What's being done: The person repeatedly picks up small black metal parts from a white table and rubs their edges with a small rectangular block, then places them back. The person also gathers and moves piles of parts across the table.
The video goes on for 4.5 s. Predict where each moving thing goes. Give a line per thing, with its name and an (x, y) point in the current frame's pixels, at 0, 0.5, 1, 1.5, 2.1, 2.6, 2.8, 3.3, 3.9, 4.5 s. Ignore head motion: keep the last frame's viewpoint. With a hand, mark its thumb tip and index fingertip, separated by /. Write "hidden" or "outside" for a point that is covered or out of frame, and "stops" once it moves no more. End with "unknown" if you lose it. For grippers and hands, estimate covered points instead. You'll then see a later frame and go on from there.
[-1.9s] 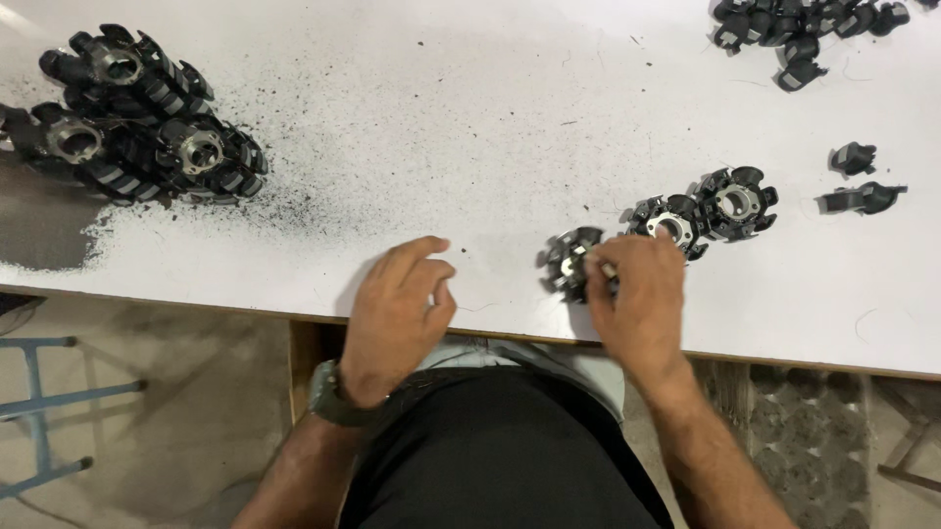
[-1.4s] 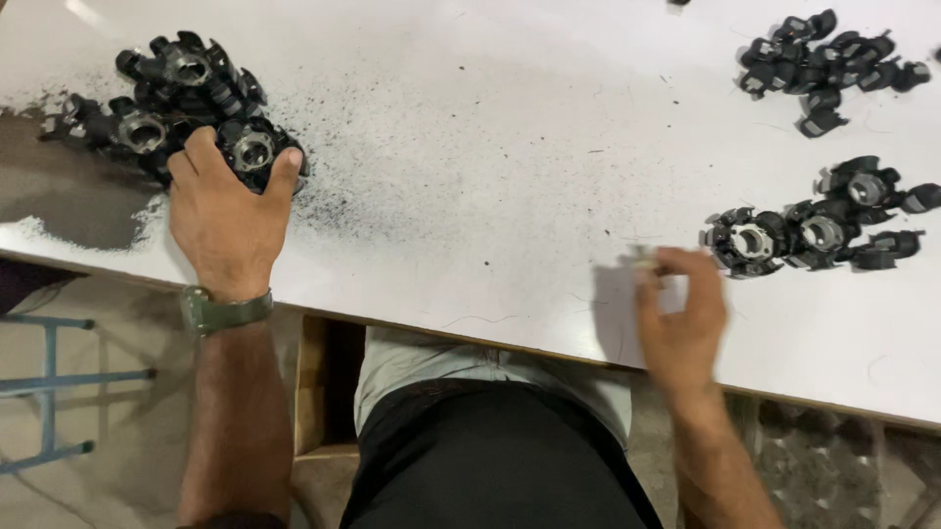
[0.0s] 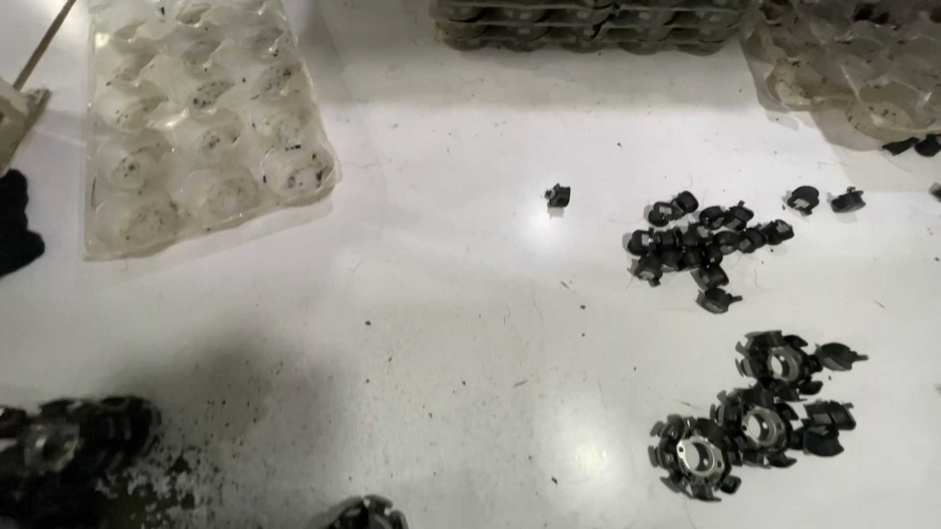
small blade with a pale block grip: hidden hidden (578, 510) (584, 499) outside outside outside outside outside outside
black stator core with a metal hub: hidden (363, 508) (362, 522) outside outside outside outside outside stops
right hand: (574, 525)/(571, 519) (577, 524)/(575, 509) outside/(589, 500) (582, 507)/(590, 485) outside/(528, 521) outside outside outside outside outside

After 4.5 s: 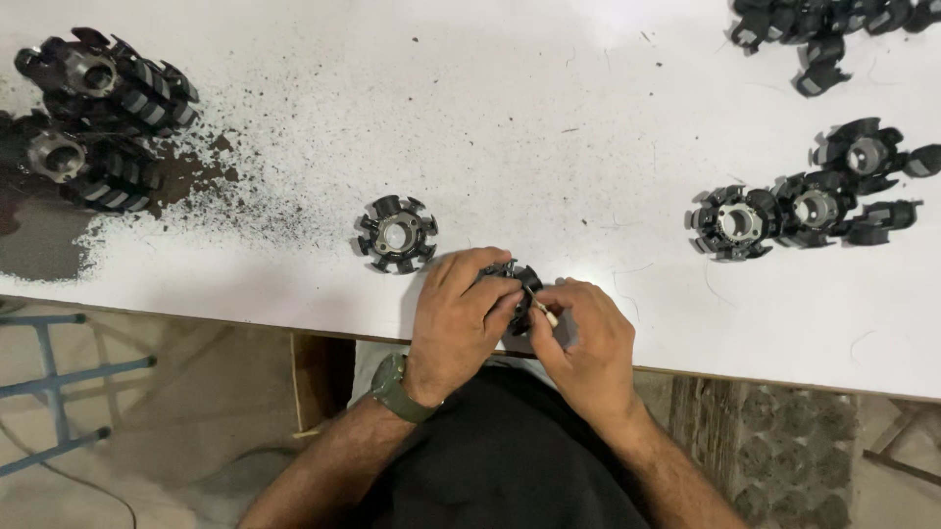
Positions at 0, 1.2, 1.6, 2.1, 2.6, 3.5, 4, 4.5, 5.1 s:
small blade with a pale block grip: (545, 313) (550, 313) (547, 311) (553, 297) (547, 300) (543, 318) (540, 321) (587, 301) (624, 273)
black stator core with a metal hub: (507, 297) (510, 300) (509, 300) (509, 299) (517, 300) (520, 307) (517, 304) (555, 296) (677, 239)
black stator core with a metal hub: (394, 234) (394, 234) (394, 234) (394, 234) (394, 234) (394, 234) (394, 234) (394, 234) (478, 284)
left hand: (515, 298)/(512, 285) (518, 298)/(510, 289) (517, 295)/(512, 288) (512, 297)/(496, 275) (505, 292)/(507, 271) (504, 292)/(504, 280) (496, 303)/(495, 291) (462, 280)/(424, 242) (499, 330)/(484, 256)
right hand: (534, 310)/(544, 295) (539, 311)/(546, 299) (537, 308)/(542, 295) (543, 297)/(553, 289) (540, 297)/(554, 288) (528, 317)/(535, 303) (523, 318)/(533, 306) (572, 297)/(578, 286) (618, 279)/(637, 269)

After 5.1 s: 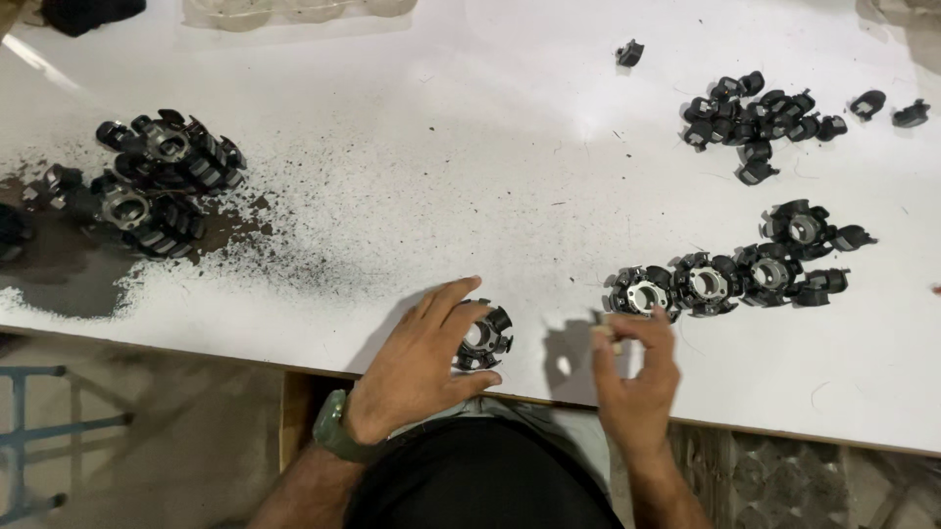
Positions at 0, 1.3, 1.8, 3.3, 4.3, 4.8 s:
small blade with a pale block grip: (603, 329) (514, 350) (513, 344) (525, 354) (533, 338) (521, 343)
left hand: (492, 379)/(481, 310) (480, 341)/(478, 327) (491, 337)/(486, 331) (486, 342)/(480, 339) (463, 336)/(450, 320) (480, 340)/(475, 321)
right hand: (598, 335)/(614, 325) (504, 353)/(508, 336) (505, 347)/(510, 334) (516, 357)/(521, 343) (523, 341)/(531, 330) (513, 344)/(517, 331)

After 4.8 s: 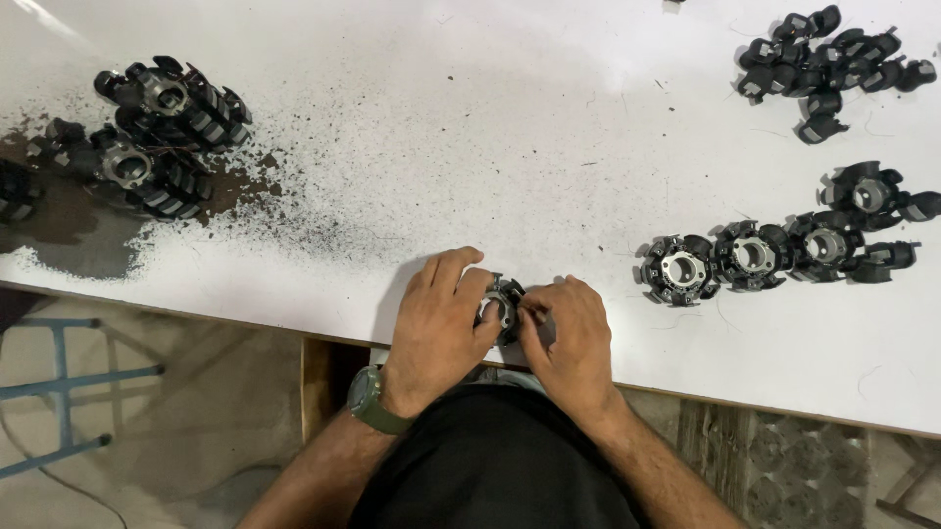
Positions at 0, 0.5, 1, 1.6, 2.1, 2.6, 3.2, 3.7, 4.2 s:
small blade with a pale block grip: (532, 313) (538, 308) (530, 323) (529, 324) (523, 324) (580, 330) (696, 271) (780, 248) (617, 303)
black stator core with a metal hub: (493, 309) (495, 310) (504, 314) (503, 315) (503, 314) (559, 306) (673, 257) (764, 226) (764, 226)
black stator core with a metal hub: (126, 166) (126, 166) (126, 166) (126, 166) (126, 166) (126, 166) (315, 197) (413, 247) (527, 321)
left hand: (489, 309)/(484, 289) (481, 302)/(485, 294) (489, 299)/(492, 287) (477, 312)/(478, 305) (480, 312)/(478, 305) (280, 218)/(209, 203) (346, 213)/(299, 167) (440, 302)/(364, 195) (539, 358)/(551, 272)
right hand: (524, 314)/(529, 301) (526, 312)/(531, 298) (520, 325)/(522, 311) (517, 326)/(520, 313) (515, 319)/(514, 305) (564, 330)/(568, 318) (684, 274)/(697, 260) (769, 251)/(789, 247) (610, 312)/(624, 295)

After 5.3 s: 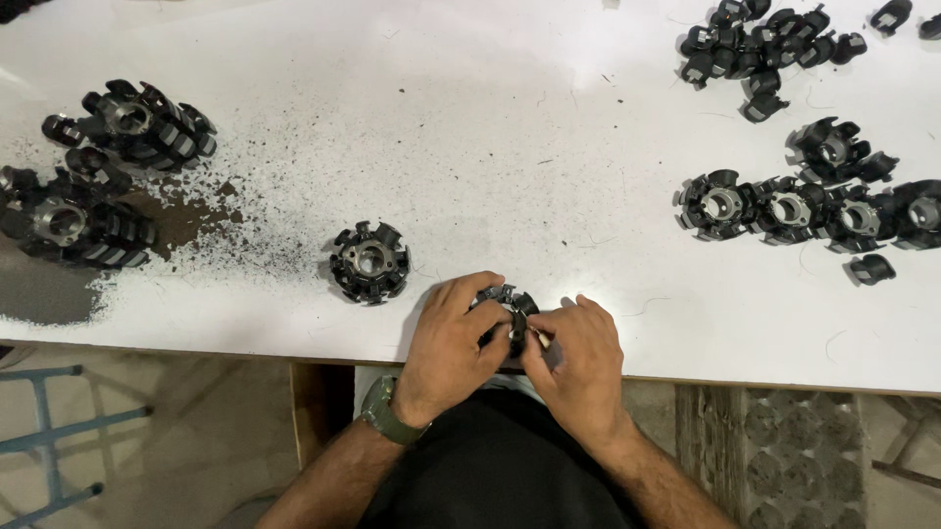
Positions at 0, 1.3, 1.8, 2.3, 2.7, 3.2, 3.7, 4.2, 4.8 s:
small blade with a pale block grip: (540, 335) (553, 332) (548, 321) (547, 322) (535, 329) (531, 331) (597, 284) (603, 283) (532, 339)
black stator core with a metal hub: (504, 319) (499, 319) (502, 319) (505, 323) (509, 324) (510, 324) (565, 282) (647, 227) (647, 227)
black stator core with a metal hub: (368, 260) (368, 260) (368, 260) (368, 260) (368, 260) (368, 260) (368, 260) (483, 316) (497, 321)
left hand: (505, 330)/(504, 318) (489, 314)/(473, 300) (490, 315)/(489, 298) (500, 306)/(500, 292) (495, 313)/(495, 297) (485, 321)/(484, 307) (446, 295)/(402, 248) (510, 351)/(502, 256) (496, 327)/(491, 315)
right hand: (529, 335)/(535, 322) (544, 331)/(551, 320) (535, 317)/(545, 307) (536, 321)/(540, 310) (524, 329)/(528, 316) (520, 332)/(521, 317) (578, 279)/(583, 266) (604, 293)/(617, 278) (522, 343)/(526, 325)

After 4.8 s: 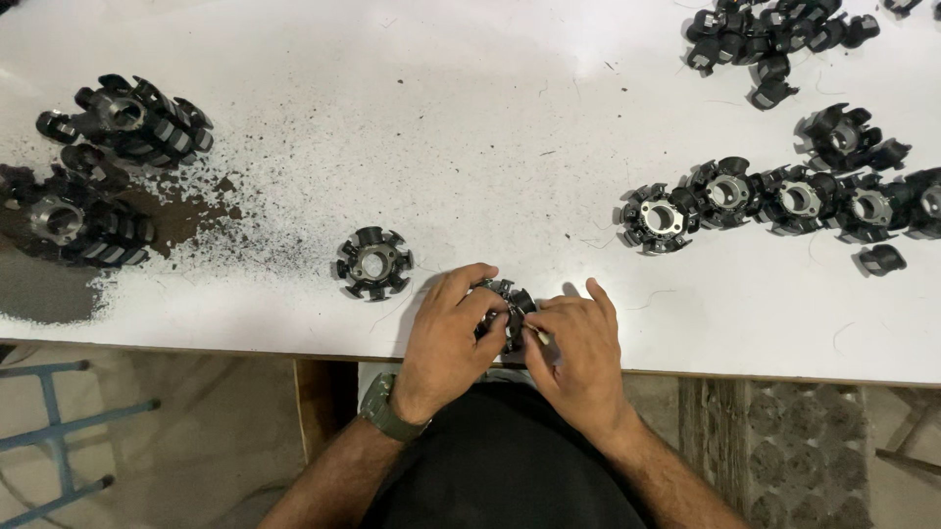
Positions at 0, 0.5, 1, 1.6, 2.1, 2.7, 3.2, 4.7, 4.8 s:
small blade with a pale block grip: (538, 332) (537, 330) (553, 332) (541, 337) (541, 331) (540, 331) (556, 323) (528, 334) (529, 334)
left hand: (501, 320)/(496, 308) (504, 330)/(501, 318) (509, 318)/(500, 312) (503, 321)/(498, 313) (502, 325)/(495, 315) (500, 325)/(499, 311) (494, 316)/(485, 283) (493, 308)/(493, 297) (491, 312)/(491, 299)
right hand: (528, 337)/(532, 319) (528, 335)/(529, 316) (541, 330)/(548, 317) (530, 339)/(535, 323) (529, 332)/(534, 318) (527, 330)/(529, 315) (545, 319)/(551, 310) (518, 332)/(521, 319) (517, 331)/(522, 318)

